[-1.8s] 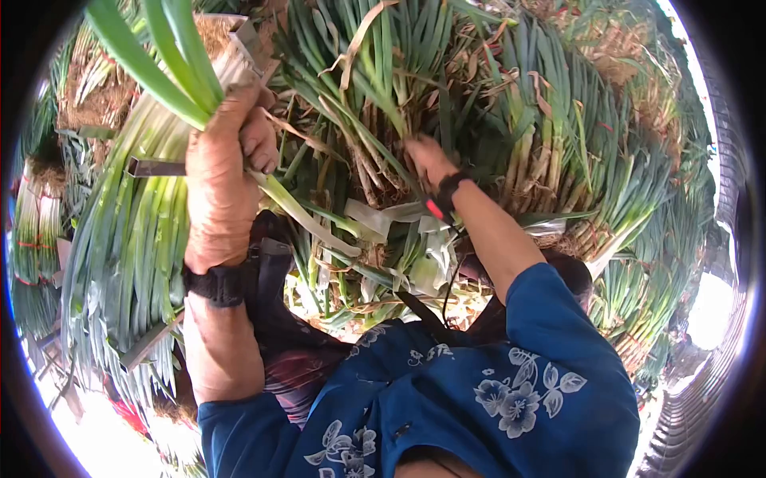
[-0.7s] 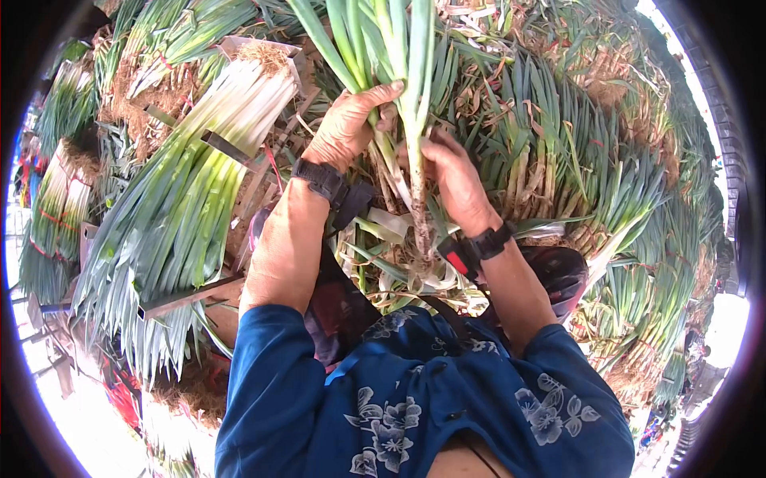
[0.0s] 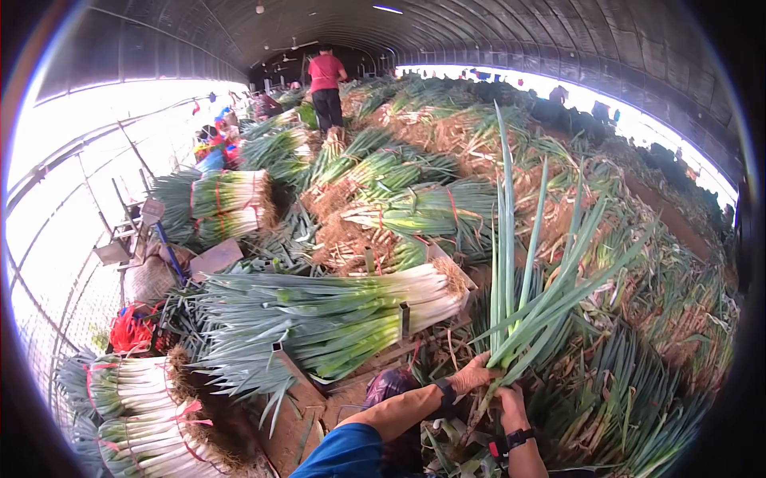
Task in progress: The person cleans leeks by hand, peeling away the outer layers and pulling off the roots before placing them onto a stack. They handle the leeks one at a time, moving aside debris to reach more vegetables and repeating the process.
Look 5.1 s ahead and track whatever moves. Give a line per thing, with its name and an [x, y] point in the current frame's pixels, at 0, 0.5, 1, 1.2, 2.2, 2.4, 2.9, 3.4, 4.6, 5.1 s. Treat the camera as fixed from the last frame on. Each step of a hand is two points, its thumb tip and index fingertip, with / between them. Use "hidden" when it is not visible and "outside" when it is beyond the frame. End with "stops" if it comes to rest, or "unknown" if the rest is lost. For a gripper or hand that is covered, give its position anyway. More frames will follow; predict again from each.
slender leek: [497, 353] [499, 359] [489, 347] [473, 327] [492, 346] [495, 347] [486, 344] [483, 350] [436, 313] [469, 329]
thick leek: [509, 358] [510, 372] [505, 364] [491, 344] [520, 366] [515, 365] [499, 359] [497, 366] [456, 324] [505, 343]
left hand: [505, 373]/[506, 360] [505, 384]/[510, 366] [507, 361]/[511, 351] [488, 322]/[491, 324] [511, 354]/[509, 350] [516, 352]/[514, 348] [505, 353]/[504, 349] [502, 359]/[501, 354] [454, 310]/[452, 308] [486, 328]/[489, 328]
right hand: [496, 389]/[495, 382] [494, 399]/[491, 394] [507, 388]/[506, 380] [517, 382]/[507, 377] [509, 378]/[508, 377] [501, 379]/[510, 374] [503, 368]/[496, 369] [500, 375]/[494, 376] [505, 440]/[508, 436] [506, 365]/[492, 362]

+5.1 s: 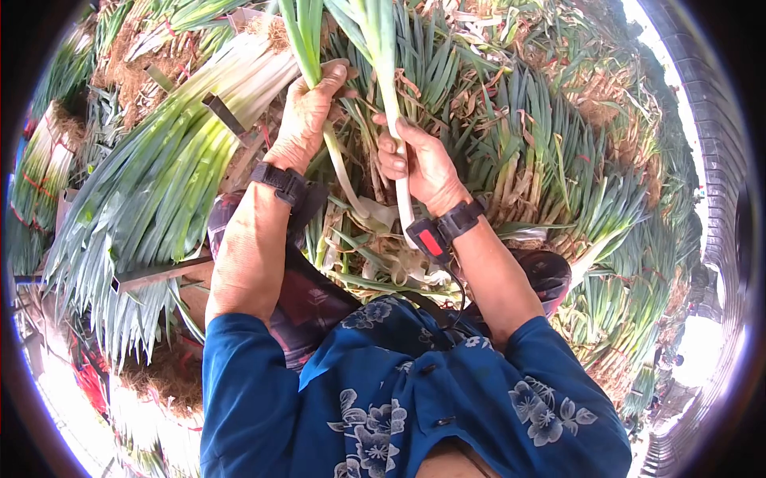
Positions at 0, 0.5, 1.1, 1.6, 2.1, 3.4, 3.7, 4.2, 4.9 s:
slender leek: [314, 81] [352, 92] [362, 109] [357, 108] [338, 105] [284, 73] [292, 70] [345, 80] [384, 89]
thick leek: [387, 84] [386, 106] [392, 126] [395, 126] [375, 119] [309, 97] [319, 95] [358, 109] [397, 116]
long thin leek: hidden hidden hidden hidden hidden [375, 93] [372, 90] [484, 103] [518, 114]
left hand: [343, 69]/[349, 67] [392, 92]/[385, 89] [405, 114]/[399, 107] [394, 109]/[398, 100] [366, 96]/[377, 81] [321, 59]/[323, 57] [330, 61]/[328, 66] [381, 86]/[379, 86] [425, 96]/[423, 93]
right hand: [403, 120]/[378, 121] [404, 121]/[394, 123] [399, 137]/[390, 138] [409, 152]/[378, 157] [387, 174]/[374, 182] [383, 156]/[385, 155] [379, 135]/[379, 141] [453, 159]/[435, 158] [435, 182]/[426, 179]

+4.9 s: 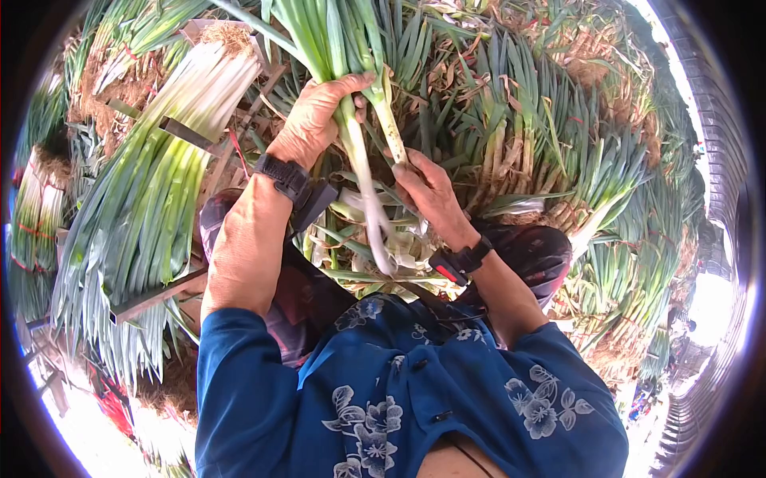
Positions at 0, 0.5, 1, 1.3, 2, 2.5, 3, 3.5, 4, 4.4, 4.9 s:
slender leek: [326, 79] [331, 90] [311, 98] [279, 94] [268, 91] [268, 90] [277, 96] [284, 105] [221, 95] [241, 93] [286, 105]
thick leek: [345, 105] [341, 114] [325, 124] [298, 119] [287, 112] [291, 110] [299, 118] [307, 127] [256, 110] [267, 109] [306, 125]
long thin leek: [378, 98] [348, 120] [307, 152] [296, 136] [244, 118] [218, 151] [230, 158] [286, 151] [265, 108] [238, 115] [246, 147]
green leek leaf: hidden hidden hidden hidden hidden hidden [343, 52] [402, 68] [418, 81] hidden hidden
left hand: [372, 78]/[371, 74] [373, 92]/[370, 85] [357, 101]/[359, 86] [322, 86]/[321, 81] [304, 75]/[303, 73] [308, 75]/[309, 74] [323, 88]/[317, 77] [331, 99]/[329, 83] [257, 73]/[251, 63] [277, 71]/[277, 66] [327, 95]/[330, 80]
right hand: [399, 171]/[391, 167] [380, 115]/[374, 120] [378, 115]/[365, 111] [358, 126]/[354, 129] [323, 105]/[324, 99] [346, 128]/[318, 144] [337, 120]/[335, 130] [358, 133]/[335, 135] [381, 155]/[379, 160] [396, 148]/[393, 148] [340, 104]/[328, 94]

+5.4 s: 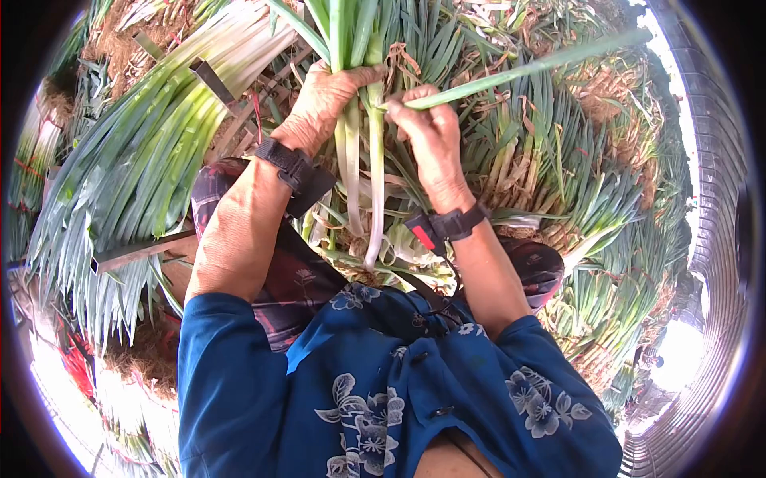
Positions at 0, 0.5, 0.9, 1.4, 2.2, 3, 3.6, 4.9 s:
slender leek: [337, 69] [327, 66] [342, 66] [346, 71] [289, 56] [288, 63] [241, 62] [459, 208]
thick leek: [352, 98] [344, 95] [355, 90] [364, 99] [320, 85] [324, 91] [281, 75] [476, 208]
long thin leek: [375, 98] [365, 92] [390, 88] [385, 104] [341, 70] [345, 83] [291, 58] [494, 183]
pale strip of leek skin: hidden hidden hidden hidden [453, 130] [463, 143] hidden hidden
left hand: [380, 72]/[379, 65] [365, 66]/[361, 61] [385, 58]/[381, 58] [389, 72]/[389, 69] [323, 45]/[319, 43] [324, 52]/[315, 47] [266, 37]/[265, 36] [432, 108]/[444, 82]
right hand: [393, 109]/[400, 108] [413, 173]/[414, 162] [393, 96]/[385, 96] [395, 118]/[391, 115] [478, 120]/[473, 120] [485, 114]/[481, 117] [484, 149]/[491, 130] [502, 331]/[514, 310]

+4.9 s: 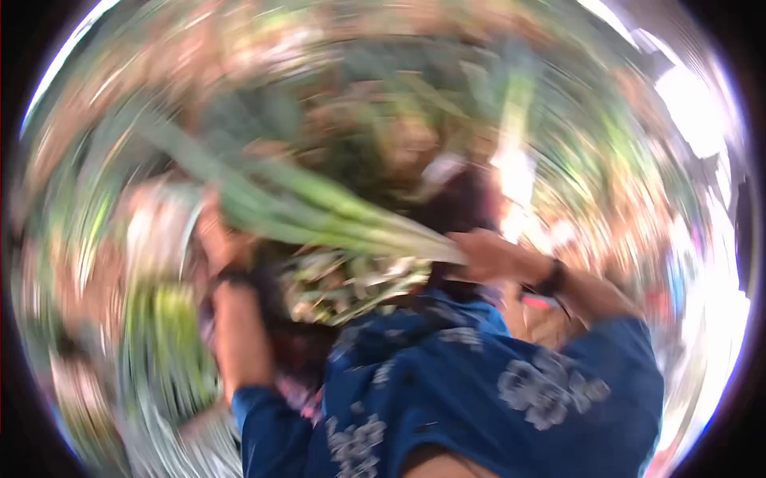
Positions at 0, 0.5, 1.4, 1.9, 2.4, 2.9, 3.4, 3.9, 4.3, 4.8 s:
slender leek: [323, 233] [512, 212] hidden hidden [613, 309] [619, 313] hidden hidden hidden hidden
thick leek: [335, 221] [527, 207] hidden hidden [615, 312] [623, 316] hidden hidden hidden hidden
long thin leek: [329, 195] [548, 193] hidden hidden [620, 313] [628, 316] hidden hidden hidden hidden
left hand: [243, 204]/[238, 181] outside [374, 8]/[357, 17] [310, 34]/[294, 47] [241, 114]/[235, 127] [284, 120]/[273, 120] [273, 193]/[252, 182] [199, 177]/[204, 165] [274, 252]/[269, 257] [292, 211]/[283, 204]
right hand: [449, 278]/[447, 253] [544, 297]/[552, 285] [659, 334]/[654, 336] [660, 314]/[654, 316] [607, 311]/[603, 316] [614, 315]/[614, 323] [541, 233]/[535, 234] [366, 114]/[364, 116] [358, 168]/[368, 169] [326, 257]/[330, 249]

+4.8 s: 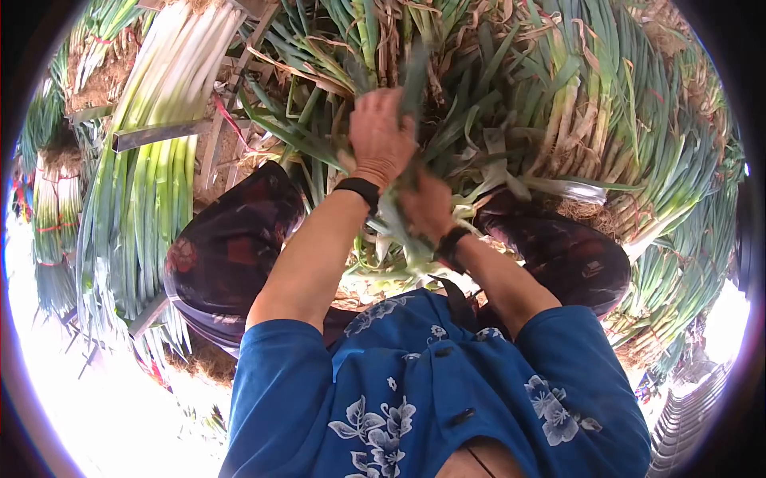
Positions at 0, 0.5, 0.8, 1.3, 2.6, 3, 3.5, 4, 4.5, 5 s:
leek with withered leaves: [369, 54] [369, 54] [361, 80] [408, 85] [365, 98] [365, 128] [356, 144] [285, 85] [196, 79] [268, 102]
clump of loose leek leaves: [401, 185] [380, 211] [388, 225] stops
left hand: [405, 114]/[399, 95] [370, 181]/[365, 177] [355, 149]/[352, 146] [393, 58]/[398, 64] [374, 54]/[381, 51] [379, 80]/[385, 72] [366, 99]/[384, 85] [226, 48]/[283, 37] [135, 74]/[157, 61] [228, 45]/[267, 21]
right hand: [405, 191]/[414, 180] [393, 120]/[399, 113] [393, 126]/[402, 122] [438, 191]/[437, 184] [391, 121]/[384, 112] [397, 144]/[372, 137] [374, 147]/[353, 133] [410, 145]/[387, 139] [479, 209]/[478, 200] [345, 166]/[316, 148]

